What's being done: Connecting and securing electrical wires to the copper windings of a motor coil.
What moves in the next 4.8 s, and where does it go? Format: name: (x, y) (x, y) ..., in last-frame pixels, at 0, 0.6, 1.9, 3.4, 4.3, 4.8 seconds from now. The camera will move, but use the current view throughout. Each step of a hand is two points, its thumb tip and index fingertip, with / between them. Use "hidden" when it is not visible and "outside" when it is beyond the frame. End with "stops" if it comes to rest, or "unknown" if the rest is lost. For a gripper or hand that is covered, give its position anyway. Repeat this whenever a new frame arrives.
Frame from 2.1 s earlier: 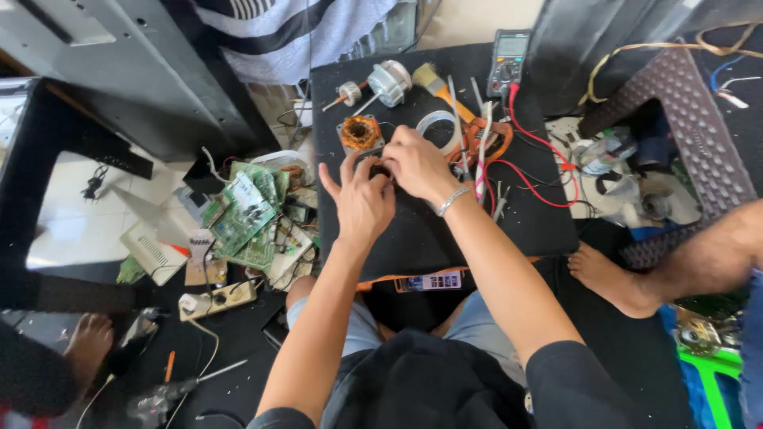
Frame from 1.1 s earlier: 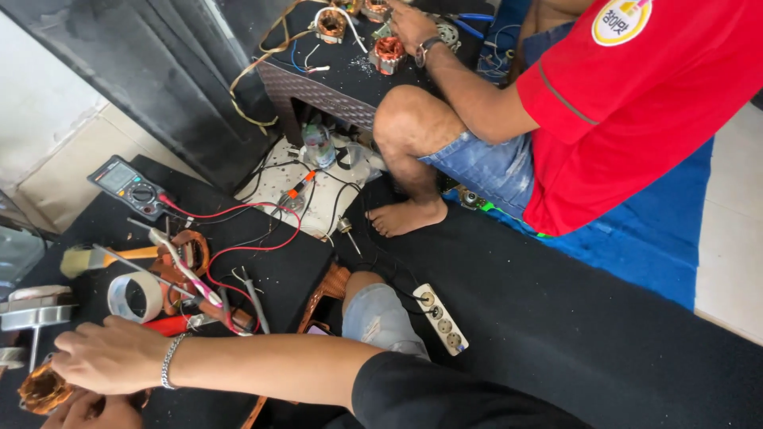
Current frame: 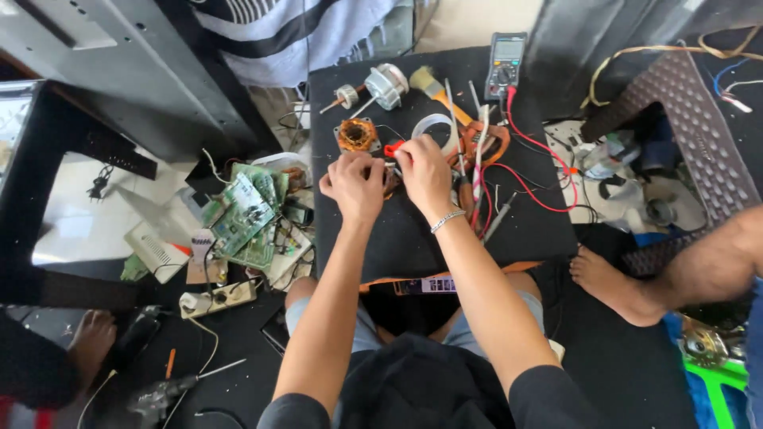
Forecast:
copper-wound motor stator with white ties: (381, 178) (356, 186) stops
left hand: (382, 162)/(377, 166) (347, 171)/(357, 164) (354, 181)/(354, 184) (361, 187)/(361, 188) stops
right hand: (394, 152)/(400, 153) (376, 154)/(381, 156) (386, 167)/(389, 169) stops

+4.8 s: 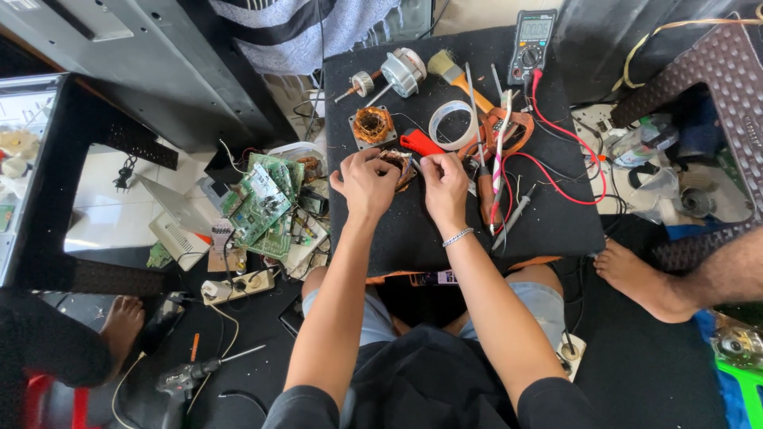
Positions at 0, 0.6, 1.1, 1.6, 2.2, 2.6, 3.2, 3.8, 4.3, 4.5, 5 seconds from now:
left hand: (391, 173)/(394, 175) (391, 173)/(394, 175) (392, 170)/(398, 172) (393, 172)/(396, 174) (396, 170)/(396, 172) (396, 171)/(396, 172) (396, 172)/(397, 171) (387, 162)/(386, 163) (399, 163)/(398, 163) (387, 159)/(386, 160) (386, 166)/(384, 170)

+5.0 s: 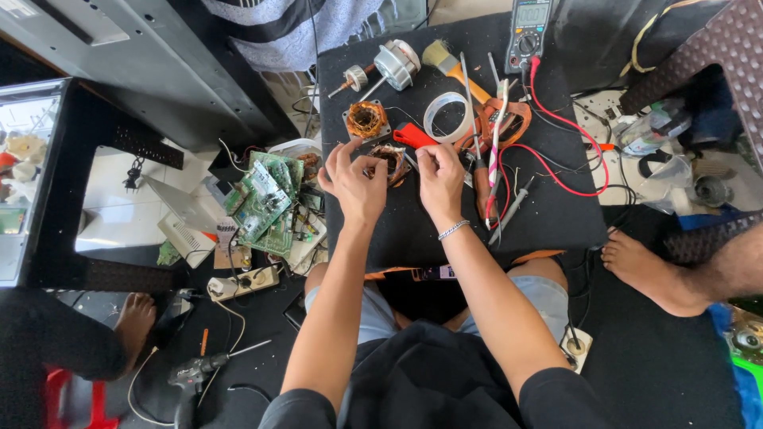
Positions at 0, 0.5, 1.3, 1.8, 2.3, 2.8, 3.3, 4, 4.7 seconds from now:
right hand: (419, 150)/(419, 154) (419, 150)/(417, 154) (418, 151)/(418, 154) (417, 151)/(417, 155) (417, 151)/(416, 155) (416, 153)/(415, 155) (416, 154)/(416, 157) (415, 155)/(414, 158) (410, 154)/(405, 142)

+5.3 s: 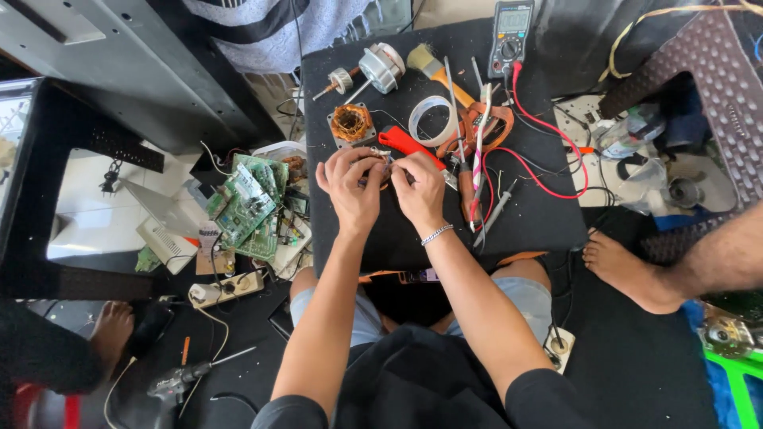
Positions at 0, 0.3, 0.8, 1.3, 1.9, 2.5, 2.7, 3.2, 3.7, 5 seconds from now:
metal tweezers: (409, 178) (409, 178) (409, 178) (409, 178) (409, 178) (420, 177) (415, 193) stops
pink and white pen-like tool: (477, 168) (477, 168) (477, 168) (480, 168) (476, 138) (486, 144) stops
left hand: (383, 161)/(382, 163) (363, 164)/(363, 164) (366, 164)/(366, 165) (365, 160)/(365, 161) (364, 164)/(365, 162) (366, 161)/(367, 161) (364, 159)/(367, 159) (369, 160)/(371, 160) stops
right hand: (395, 164)/(390, 166) (401, 166)/(397, 168) (433, 156)/(424, 148) (477, 183)/(477, 162) (477, 174)/(476, 153) (427, 191)/(431, 185) (424, 204)/(426, 198) (422, 199)/(423, 195) stops

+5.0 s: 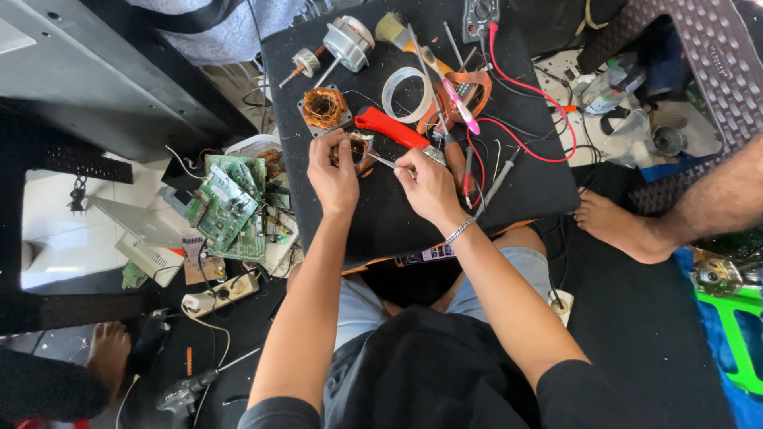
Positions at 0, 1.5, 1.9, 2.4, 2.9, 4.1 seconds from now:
metal tweezers: (391, 166) (398, 153) stops
left hand: (343, 141)/(345, 139) (336, 144)/(335, 147) (340, 151)/(340, 154) stops
right hand: (396, 171)/(398, 166) (404, 158)/(406, 158) stops

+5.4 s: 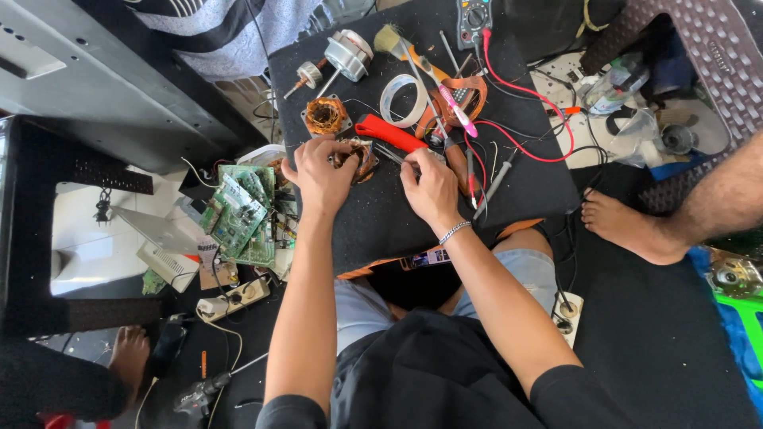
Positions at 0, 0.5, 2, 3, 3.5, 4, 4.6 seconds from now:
left hand: (355, 159)/(349, 153) (358, 154)/(353, 152) (353, 157)/(348, 161) (353, 163)/(354, 165) (358, 164)/(359, 164) stops
right hand: (404, 164)/(406, 163) (404, 162)/(407, 163) (389, 149)/(392, 148) (393, 152)/(396, 150) (392, 153)/(395, 150) (392, 153)/(394, 151) (396, 159)/(398, 155)

